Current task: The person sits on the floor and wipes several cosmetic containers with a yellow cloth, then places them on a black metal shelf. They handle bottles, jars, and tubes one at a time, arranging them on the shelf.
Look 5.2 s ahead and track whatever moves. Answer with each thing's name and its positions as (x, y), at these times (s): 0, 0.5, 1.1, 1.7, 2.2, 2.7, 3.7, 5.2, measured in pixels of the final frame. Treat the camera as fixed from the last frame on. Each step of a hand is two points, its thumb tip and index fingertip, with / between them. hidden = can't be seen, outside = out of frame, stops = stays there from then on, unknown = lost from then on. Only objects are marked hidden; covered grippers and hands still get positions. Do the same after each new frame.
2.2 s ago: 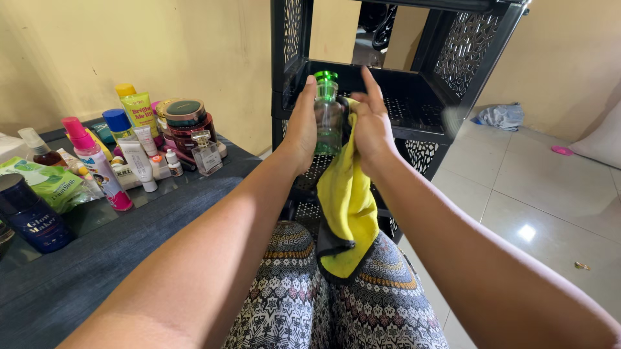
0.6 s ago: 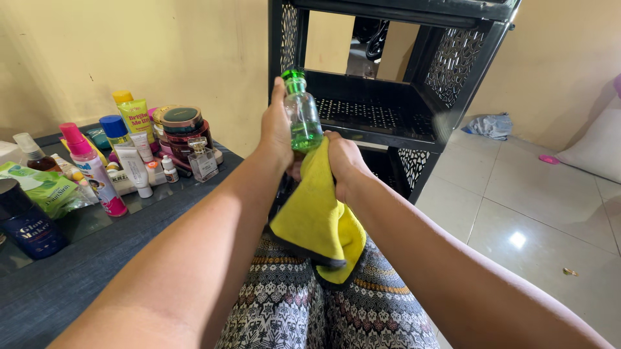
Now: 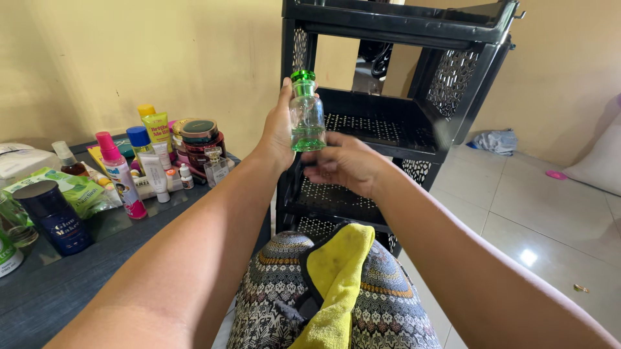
green glass bottle with green cap: (307, 114) (347, 118) (398, 93) (407, 111) (412, 112) (412, 114) (408, 109) (408, 109)
left hand: (284, 83)/(315, 90) (325, 88)/(336, 96) (381, 74)/(388, 84) (396, 96)/(399, 105) (398, 101)/(404, 108) (395, 107)/(404, 114) (325, 77)/(340, 80) (216, 179)/(199, 170)
right hand: (314, 155)/(305, 140) (344, 119)/(342, 116) (393, 100)/(408, 87) (417, 109)/(420, 102) (416, 120)/(414, 115) (421, 121)/(418, 113) (364, 101)/(370, 94) (225, 177)/(222, 162)

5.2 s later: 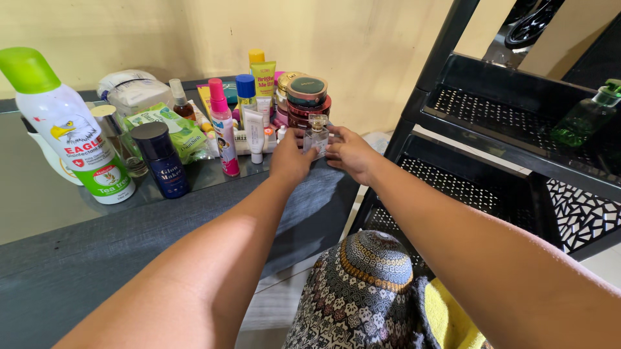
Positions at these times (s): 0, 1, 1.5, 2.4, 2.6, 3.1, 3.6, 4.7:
clear square perfume bottle: (317, 139) (407, 118) (512, 108) (607, 122) (611, 126) (616, 130) outside (600, 131)
left hand: (318, 148)/(303, 133) (399, 120)/(397, 108) (505, 107)/(508, 91) (579, 121)/(586, 113) (581, 122)/(588, 111) (592, 136)/(603, 123) (580, 138)/(601, 126) (485, 83)/(505, 73)
right hand: (328, 149)/(326, 129) (429, 81)/(415, 95) (572, 64)/(528, 70) outside outside outside outside (577, 123)/(576, 103)

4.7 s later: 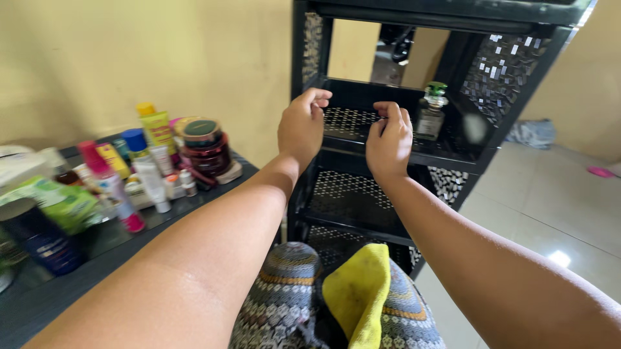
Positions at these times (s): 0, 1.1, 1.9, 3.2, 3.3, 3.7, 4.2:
pink spray bottle: (113, 188) (113, 188) (129, 188) (435, 91) (441, 95) (449, 106) (454, 102)
left hand: (315, 105)/(326, 96) (75, 156)/(46, 132) (115, 159)/(101, 171) (413, 103)/(423, 92) (419, 108)/(429, 97) (434, 119)/(445, 111) (434, 121)/(440, 103)
right hand: (383, 121)/(378, 108) (133, 168)/(129, 158) (129, 191)/(129, 184) (447, 101)/(451, 93) (460, 102)/(457, 92) (465, 115)/(454, 105) (465, 112)/(464, 100)

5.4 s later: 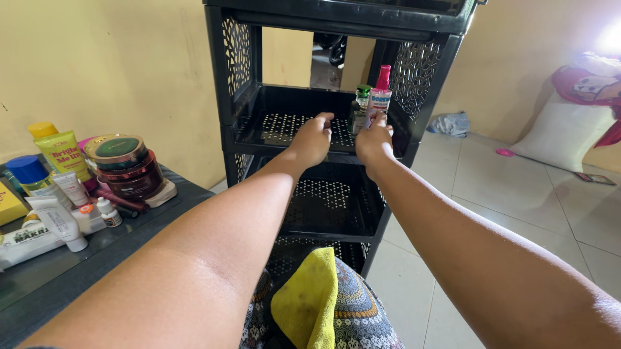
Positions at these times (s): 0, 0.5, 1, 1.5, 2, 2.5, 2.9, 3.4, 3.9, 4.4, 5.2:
pink spray bottle: (379, 100) (376, 116) stops
round dark green compact: (117, 150) (117, 150) (117, 150) (117, 150) (114, 151) (121, 138) (167, 129) (253, 107) (286, 110) (277, 130) (268, 135)
left hand: (328, 129)/(332, 115) (324, 128)/(328, 116) (183, 118)/(195, 118) (82, 151)/(78, 136) (87, 159)/(79, 148) (87, 131)/(84, 131) (124, 112)/(131, 113) (225, 108)/(226, 101) (261, 104)/(262, 94) (261, 124)/(261, 119) (253, 128)/(261, 111)
right hand: (367, 133)/(378, 112) (355, 129)/(370, 113) (205, 117)/(200, 116) (144, 138)/(141, 127) (125, 154)/(131, 142) (118, 138)/(131, 131) (156, 116)/(154, 118) (267, 94)/(253, 93) (305, 106)/(301, 102) (289, 123)/(286, 120) (295, 118)/(291, 109)

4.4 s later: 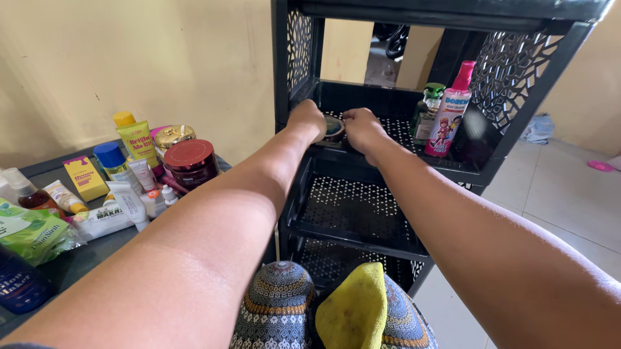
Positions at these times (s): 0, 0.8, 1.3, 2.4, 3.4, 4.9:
dark red jar: (191, 163) (191, 163) (191, 163) (191, 163) (174, 142) (352, 96)
left hand: (316, 120)/(316, 115) (309, 124)/(318, 107) (258, 90)/(265, 82) (152, 149)/(144, 136) (154, 128)/(146, 123) (320, 100)/(331, 89)
right hand: (347, 121)/(344, 117) (356, 116)/(351, 106) (320, 92)/(310, 88) (194, 146)/(206, 130) (183, 133)/(185, 129) (381, 81)/(388, 78)

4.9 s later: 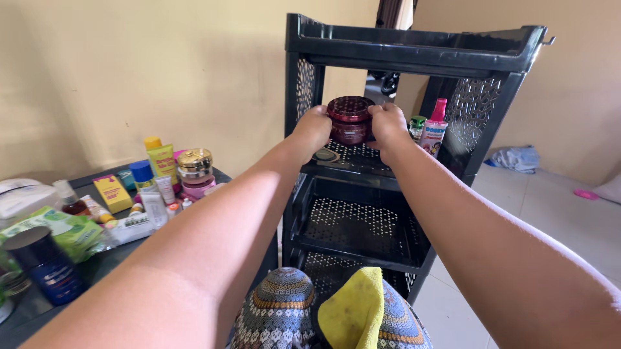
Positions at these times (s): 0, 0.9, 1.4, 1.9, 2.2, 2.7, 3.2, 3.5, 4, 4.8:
yellow cloth: (353, 309) (353, 309) (353, 309) (353, 309) (353, 309) (353, 309) (353, 309) (353, 309) (353, 309) outside
dark red jar: (349, 119) (336, 134) (331, 134) (325, 135) stops
beige square compact: (220, 195) (220, 195) (220, 195) (220, 195) (220, 195) (220, 195) (220, 195) (229, 196) (232, 189) (294, 209)
left hand: (323, 123)/(333, 114) (321, 134)/(321, 131) (321, 134)/(311, 123) (326, 136)/(338, 127) (307, 139)/(314, 139) (226, 151)/(230, 144) (213, 179)/(211, 174) (218, 186)/(210, 181) (224, 183)/(218, 182) (284, 197)/(281, 197)
right hand: (372, 108)/(379, 106) (354, 127)/(348, 130) (350, 127)/(344, 131) (347, 119)/(340, 119) (323, 124)/(314, 127) (252, 134)/(248, 138) (242, 171)/(244, 168) (233, 185)/(236, 181) (242, 182)/(236, 184) (361, 307)/(343, 274)

